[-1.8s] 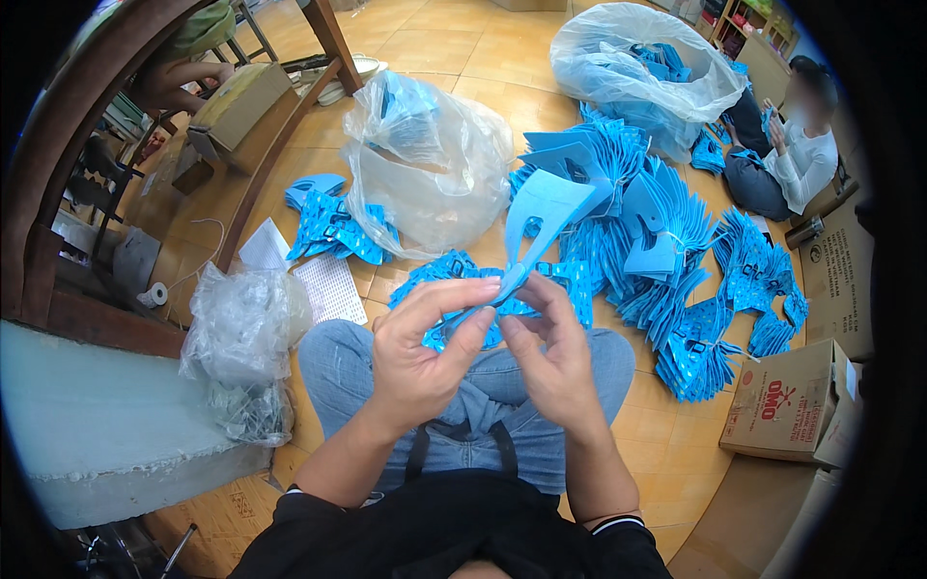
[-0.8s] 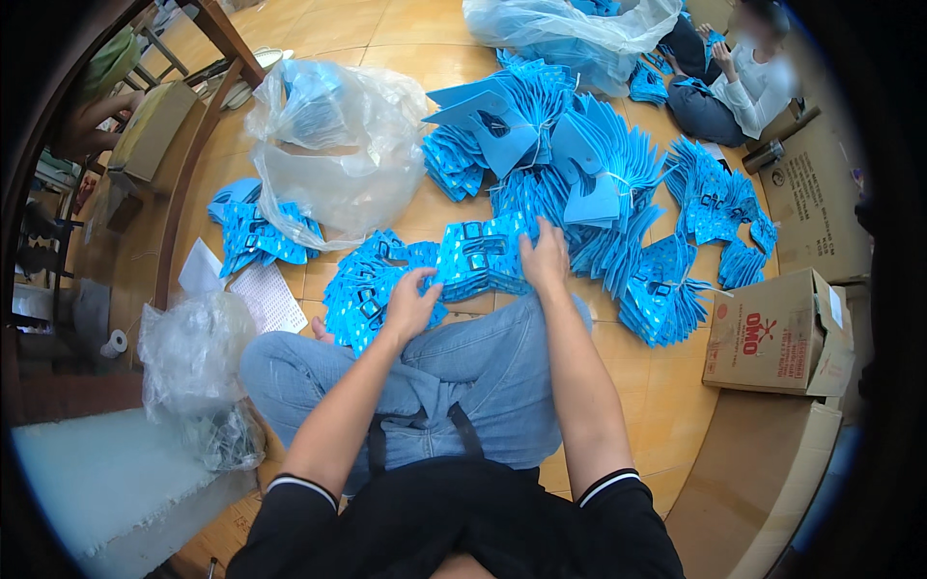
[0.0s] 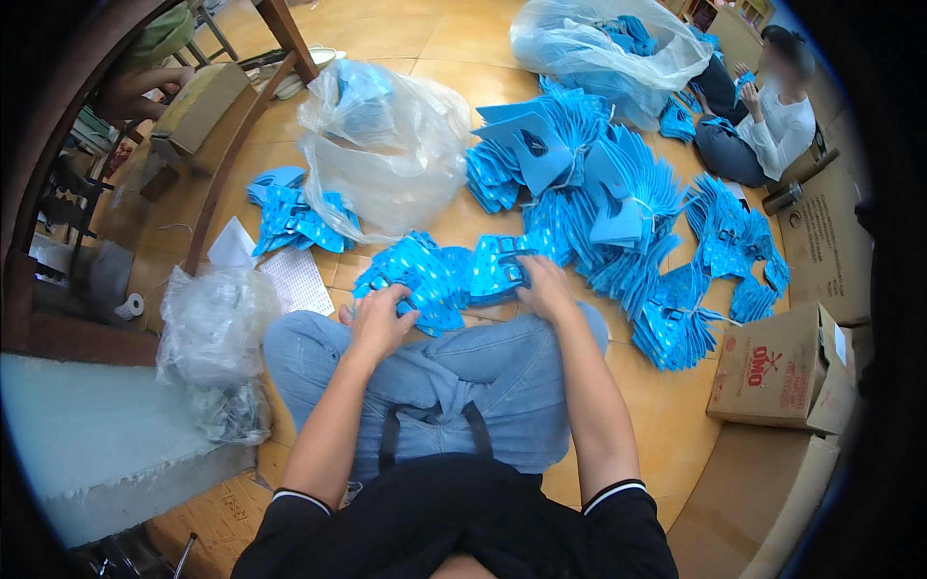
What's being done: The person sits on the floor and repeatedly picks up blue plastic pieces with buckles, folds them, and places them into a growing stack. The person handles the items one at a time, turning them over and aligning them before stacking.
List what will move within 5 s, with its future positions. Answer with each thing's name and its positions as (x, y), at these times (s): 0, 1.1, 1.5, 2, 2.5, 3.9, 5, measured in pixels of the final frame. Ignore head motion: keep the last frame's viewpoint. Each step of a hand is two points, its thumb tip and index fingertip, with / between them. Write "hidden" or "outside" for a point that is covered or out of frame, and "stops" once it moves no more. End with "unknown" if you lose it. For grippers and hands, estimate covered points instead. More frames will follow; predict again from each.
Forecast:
blue patterned piece with buckles: (414, 292) (467, 218) (453, 220) (466, 191) (475, 219) (501, 274) (520, 263)
left hand: (416, 315)/(409, 293) (377, 223)/(372, 210) (360, 213)/(361, 194) (325, 224)/(376, 211) (366, 251)/(391, 227) (444, 262)/(453, 250) (485, 300)/(478, 287)
right hand: (524, 284)/(521, 258) (538, 228)/(541, 214) (543, 238)/(546, 203) (590, 234)/(551, 211) (578, 237)/(577, 195) (554, 249)/(554, 260) (543, 263)/(566, 243)

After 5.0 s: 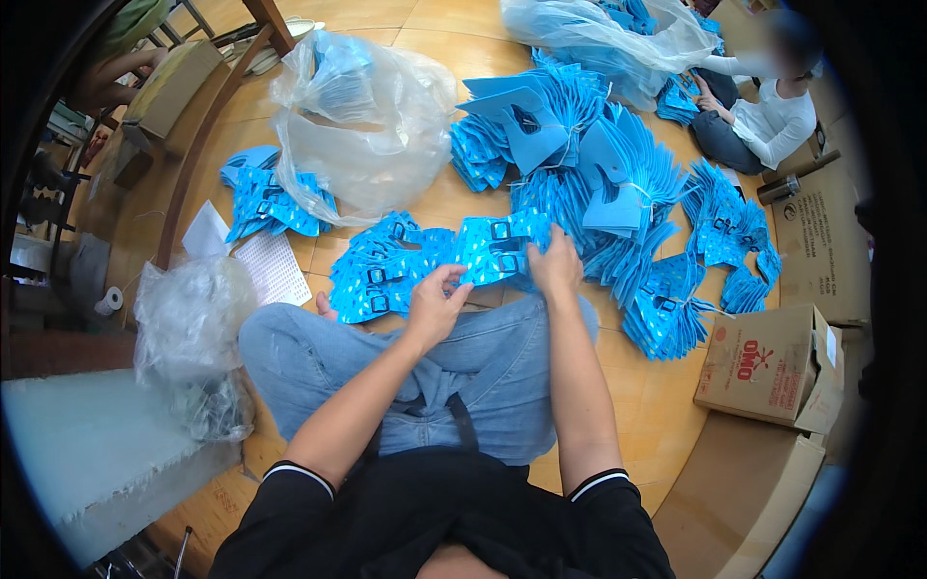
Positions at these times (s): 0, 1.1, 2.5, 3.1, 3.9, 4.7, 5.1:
blue patterned piece with buckles: (507, 246) (501, 247) hidden hidden hidden (488, 294) (488, 294)
blue patterned piece with buckles: (385, 289) (383, 295) (426, 266) (380, 330) (428, 272) (448, 366) (417, 371)
left hand: (469, 287)/(462, 272) (423, 296)/(415, 276) (384, 237)/(397, 210) (363, 249)/(371, 211) (360, 247)/(368, 211) (370, 255)/(378, 234) (369, 254)/(375, 231)
right hand: (532, 246)/(556, 225) (537, 237)/(558, 224) (559, 252)/(560, 224) (526, 269)/(546, 235) (633, 259)/(627, 254) (570, 255)/(568, 241) (572, 258)/(574, 239)

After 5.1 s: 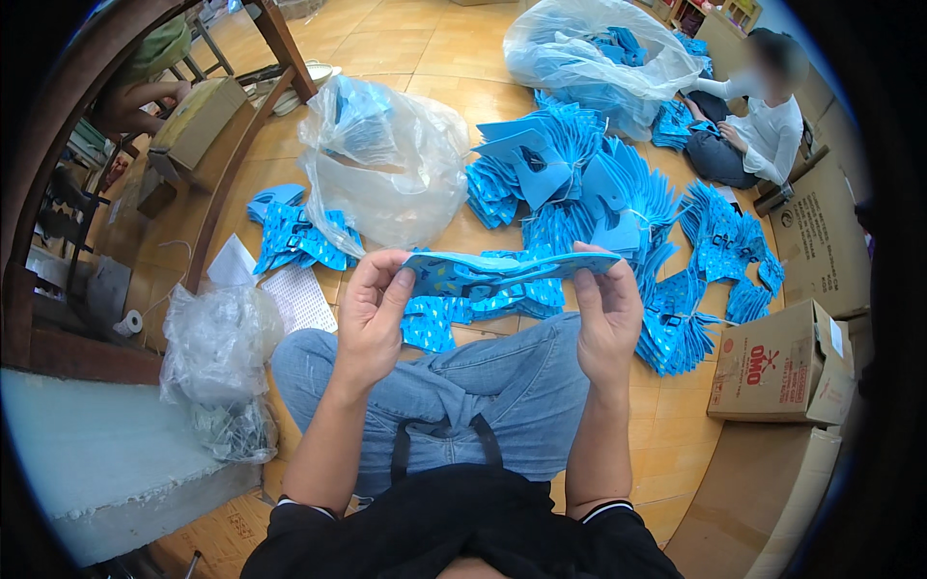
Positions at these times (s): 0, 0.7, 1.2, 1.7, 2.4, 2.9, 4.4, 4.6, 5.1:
blue patterned piece with buckles: (504, 268) (491, 234) (489, 222) (474, 251) (484, 242) (488, 224) (484, 234) (478, 231) (480, 240)
left hand: (409, 274)/(413, 255) (366, 260)/(402, 253) (357, 247)/(392, 231) (366, 226)/(378, 220) (384, 245)/(388, 237) (399, 264)/(395, 245) (384, 262)/(383, 239) (386, 263)/(389, 241) (391, 266)/(393, 240)
right hand: (579, 272)/(580, 257) (595, 268)/(558, 249) (593, 268)/(553, 251) (574, 267)/(555, 280) (580, 263)/(563, 283) (582, 259)/(559, 260) (558, 273)/(541, 271) (561, 279)/(545, 263) (563, 277)/(550, 254)

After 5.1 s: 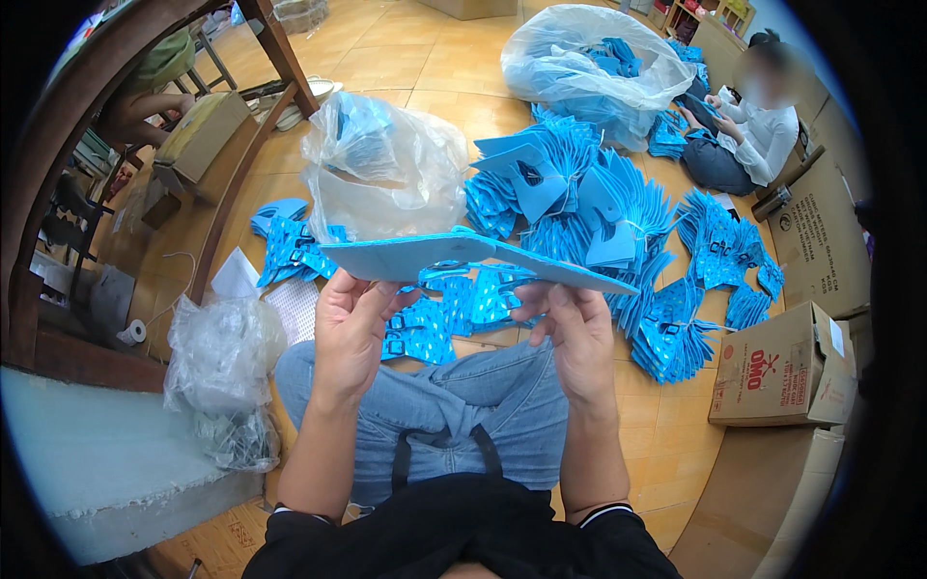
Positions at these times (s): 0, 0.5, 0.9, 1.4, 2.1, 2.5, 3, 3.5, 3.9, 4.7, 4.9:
blue patterned piece with buckles: (475, 253) (494, 311) (493, 289) (492, 266) (491, 276) (491, 281) (517, 289) (516, 287) (514, 288) (516, 273) (516, 273)
blue patterned piece with buckles: (416, 336) (416, 336) (416, 336) (416, 336) (416, 336) (416, 336) (416, 336) (416, 336) (409, 339) (392, 224) (316, 161)
left hand: (390, 279)/(392, 254) (401, 288)/(397, 256) (415, 290)/(408, 257) (414, 298)/(422, 277) (418, 290)/(405, 251) (412, 283)/(404, 258) (472, 312)/(463, 315) (479, 310)/(473, 321) (414, 349)/(413, 340) (394, 229)/(381, 184) (401, 226)/(409, 214)
right hand: (556, 288)/(543, 266) (553, 316)/(535, 260) (559, 302)/(535, 293) (545, 296)/(547, 287) (552, 300)/(569, 292) (554, 298)/(568, 284) (548, 278)/(562, 265) (542, 288)/(559, 270) (553, 274)/(564, 259) (517, 288)/(512, 269) (540, 270)/(546, 261)

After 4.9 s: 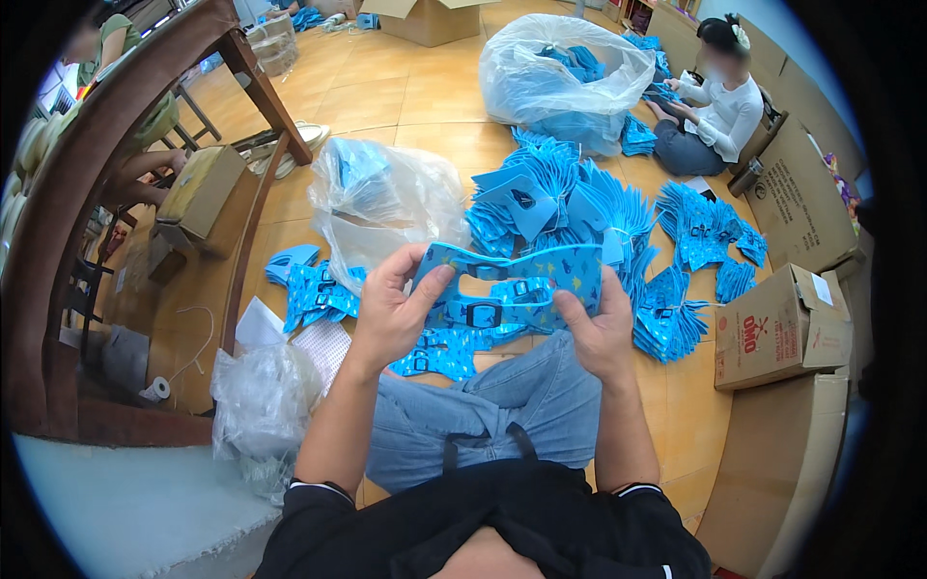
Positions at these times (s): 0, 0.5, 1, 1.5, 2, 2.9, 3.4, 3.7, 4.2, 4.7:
blue patterned piece with buckles: (507, 287) (525, 238) (559, 220) (534, 212) (538, 216) (523, 195) (487, 191) (480, 192) (494, 190) (501, 237)
left hand: (447, 273)/(449, 261) (452, 244)/(456, 238) (463, 218)/(475, 212) (478, 249)/(476, 187) (471, 253)/(464, 201) (447, 250)/(428, 201) (382, 246)/(398, 230) (378, 251)/(395, 229) (386, 265)/(399, 232) (415, 268)/(406, 240)
right hand: (554, 291)/(557, 283) (573, 236)/(569, 225) (598, 206)/(585, 208) (578, 192)/(564, 196) (580, 200)/(566, 201) (563, 208)/(554, 203) (559, 220)/(531, 214) (560, 220)/(530, 213) (563, 223)/(534, 208) (558, 236)/(541, 218)

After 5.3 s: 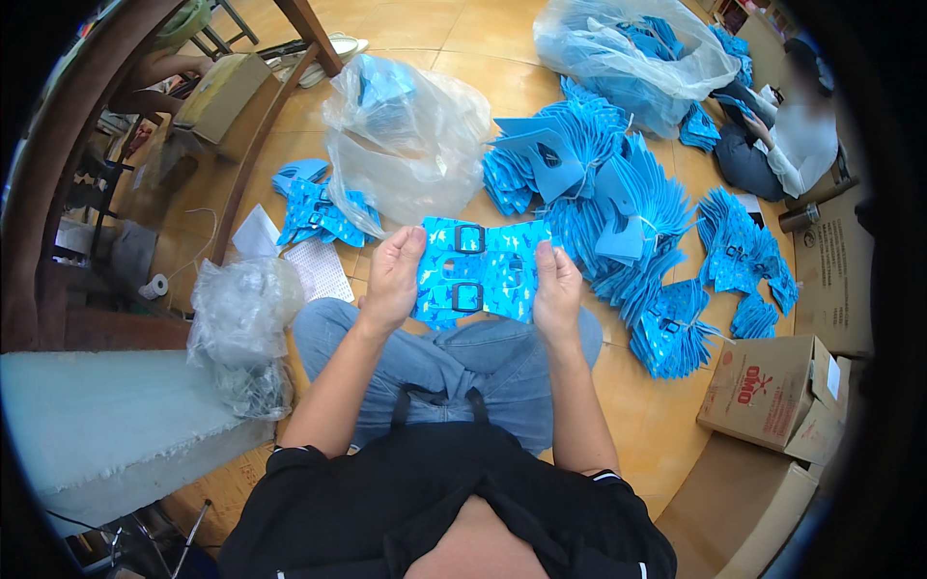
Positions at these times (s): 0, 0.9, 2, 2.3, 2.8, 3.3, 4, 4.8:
blue patterned piece with buckles: (481, 268) (520, 262) (499, 288) stops
blue patterned piece with buckles: (410, 297) (410, 297) (418, 295) (439, 280) (362, 173) (294, 142) (333, 115) (392, 118)
left hand: (416, 232)/(438, 241) (434, 299)/(435, 282) (416, 289)/(418, 283) (423, 266)/(428, 247) (376, 178)/(378, 161) (363, 155)/(356, 132) (367, 134)/(363, 120) (363, 165)/(348, 120)
right hand: (542, 245)/(534, 272) (566, 266)/(575, 254) (486, 336)/(486, 324) (475, 288)/(483, 271) (522, 191)/(525, 179) (539, 162)/(537, 152) (538, 161)/(538, 153) (578, 156)/(575, 134)

